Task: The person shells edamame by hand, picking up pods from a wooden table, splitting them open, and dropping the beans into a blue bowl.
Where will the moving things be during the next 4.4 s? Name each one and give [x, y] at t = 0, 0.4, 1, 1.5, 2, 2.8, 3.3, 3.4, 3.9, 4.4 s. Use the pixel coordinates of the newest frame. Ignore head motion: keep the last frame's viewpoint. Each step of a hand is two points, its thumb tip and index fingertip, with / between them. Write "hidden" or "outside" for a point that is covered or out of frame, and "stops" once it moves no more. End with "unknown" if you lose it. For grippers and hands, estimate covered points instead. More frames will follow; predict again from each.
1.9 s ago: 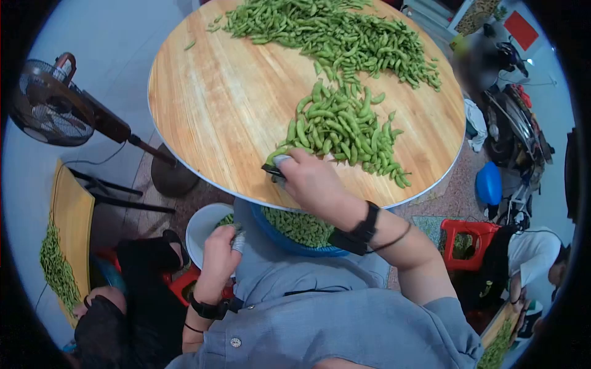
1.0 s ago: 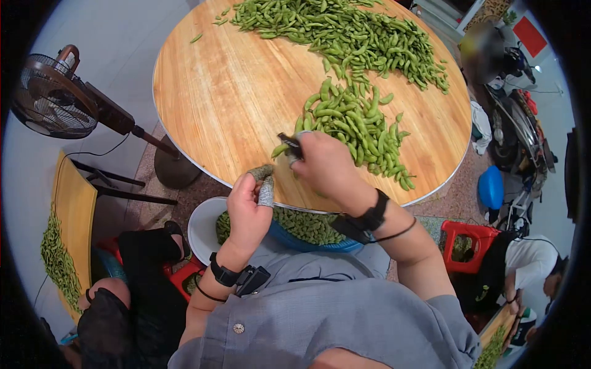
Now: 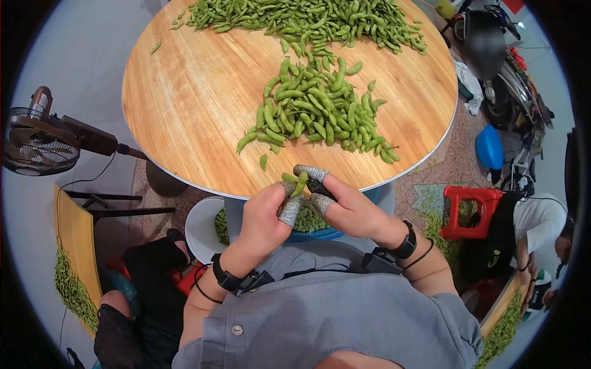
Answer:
small black shelling knife: [317, 186] [325, 190] [321, 193] [330, 189] [332, 196] [330, 194] [333, 197] [333, 199] [341, 205] [331, 216]
green edamame pod: [299, 184] [300, 181] [303, 190] [304, 189] [307, 195] [306, 211] [312, 219] [308, 219] [312, 225] [292, 218]
left hand: [297, 201]/[293, 190] [294, 197]/[302, 190] [297, 204]/[296, 194] [290, 201]/[302, 199] [299, 210]/[302, 206] [305, 217]/[311, 212] [307, 223]/[315, 226] [312, 219]/[315, 217] [303, 217]/[310, 219] [293, 230]/[297, 232]
right hand: [317, 199]/[301, 173] [325, 202]/[307, 180] [325, 210]/[301, 186] [332, 203]/[311, 187] [329, 209]/[310, 184] [318, 203]/[313, 202] [324, 206]/[319, 211] [319, 210]/[316, 212] [329, 217]/[324, 214] [326, 226]/[326, 211]

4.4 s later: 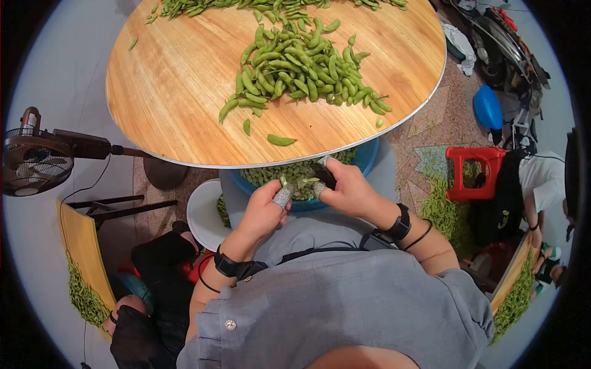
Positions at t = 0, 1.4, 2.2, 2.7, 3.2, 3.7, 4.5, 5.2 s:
small black shelling knife: [325, 175] [371, 131] [292, 151] [303, 171] [300, 171] [303, 176] [310, 181] [313, 189]
green edamame pod: [282, 140] [282, 140] [280, 157] [280, 171] [283, 175] [283, 177] [294, 189] [287, 186]
left hand: [288, 196]/[292, 197] [203, 232]/[204, 214] [211, 226]/[211, 206] [274, 189]/[282, 181] [279, 191]/[276, 184] [281, 189]/[271, 182] [281, 205]/[284, 204] [269, 183]/[281, 182]
right hand: [321, 187]/[320, 171] [371, 137]/[375, 126] [290, 168]/[298, 157] [304, 186]/[296, 171] [303, 183]/[280, 162] [309, 193]/[288, 185] [316, 193]/[319, 180] [310, 196]/[309, 184]

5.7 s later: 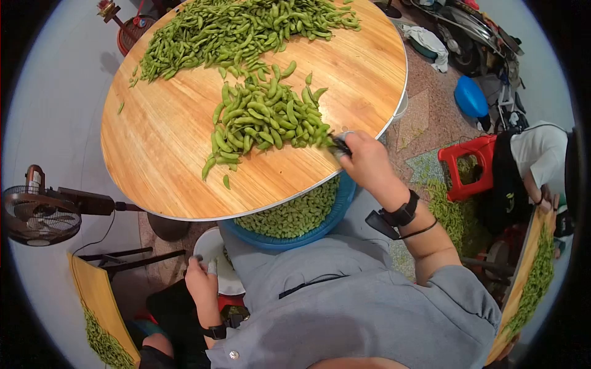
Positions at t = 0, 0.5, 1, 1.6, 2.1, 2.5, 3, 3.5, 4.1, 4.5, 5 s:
small black shelling knife: [340, 144] [303, 173] [297, 193] [293, 210] [291, 216] [295, 218] [308, 212] [299, 209] [298, 214] [292, 218] [272, 152]
green edamame pod: [324, 140] [276, 189] [283, 212] [278, 207] [278, 217] [281, 217] [282, 222] [286, 228] [287, 236] [281, 226] hidden
green edamame pod: hidden [288, 156] [288, 156] [288, 156] [288, 156] [288, 156] [288, 156] [288, 156] [288, 156] [288, 156] [286, 178]
left hand: [209, 264]/[203, 262] [277, 210]/[283, 202] [282, 219]/[285, 211] [279, 222]/[279, 219] [276, 231]/[282, 234] [280, 233]/[275, 228] [278, 241]/[279, 238] [277, 245]/[279, 247] [279, 234]/[286, 236] [277, 235]/[274, 234] [216, 268]/[206, 270]
right hand: [343, 150]/[349, 145] [290, 187]/[287, 184] [291, 204]/[288, 197] [300, 223]/[287, 211] [301, 224]/[281, 221] [297, 223]/[285, 214] [301, 223]/[292, 213] [303, 220]/[305, 209] [288, 225]/[288, 227] [298, 224]/[300, 214] [277, 157]/[288, 154]

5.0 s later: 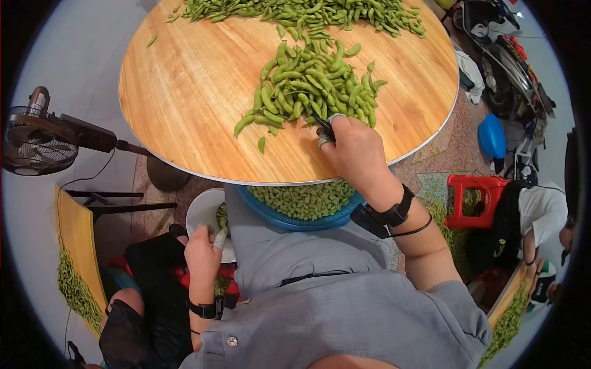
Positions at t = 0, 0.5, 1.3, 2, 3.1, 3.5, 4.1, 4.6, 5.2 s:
small black shelling knife: [325, 127] [347, 165] [328, 195] [335, 181] [328, 208] [335, 194] [316, 223] [324, 200] [325, 213]
green edamame pod: [329, 159] [321, 180] [310, 195] [309, 202] [307, 201] [299, 199] [301, 205] [310, 224] [303, 213]
left hand: [218, 236]/[207, 236] [317, 198]/[317, 193] [305, 209]/[310, 204] [309, 208]/[306, 200] [303, 211]/[303, 208] [302, 211]/[293, 212] [291, 203]/[294, 209] [305, 225]/[300, 224] [295, 204]/[298, 202]
right hand: [329, 135]/[341, 135] [336, 180]/[328, 171] [329, 206]/[308, 193] [322, 195]/[318, 197] [317, 218]/[314, 206] [324, 205]/[321, 197] [314, 225]/[312, 213] [319, 214]/[315, 208] [325, 223]/[323, 209]

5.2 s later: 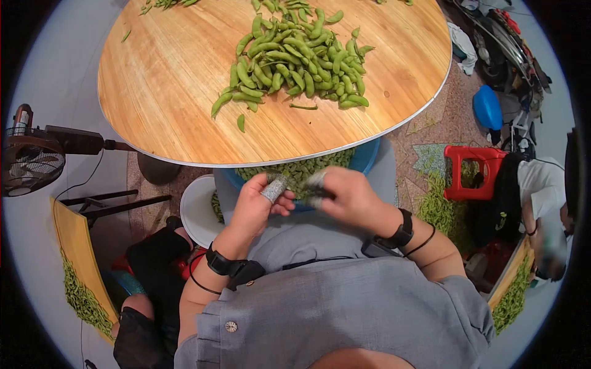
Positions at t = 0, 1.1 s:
small black shelling knife: [316, 191] [201, 193]
short green edamame pod: [241, 122] [192, 187]
left hand: [283, 183]/[286, 181] [202, 179]/[214, 175]
right hand: [317, 202]/[313, 187] [217, 199]/[199, 187]

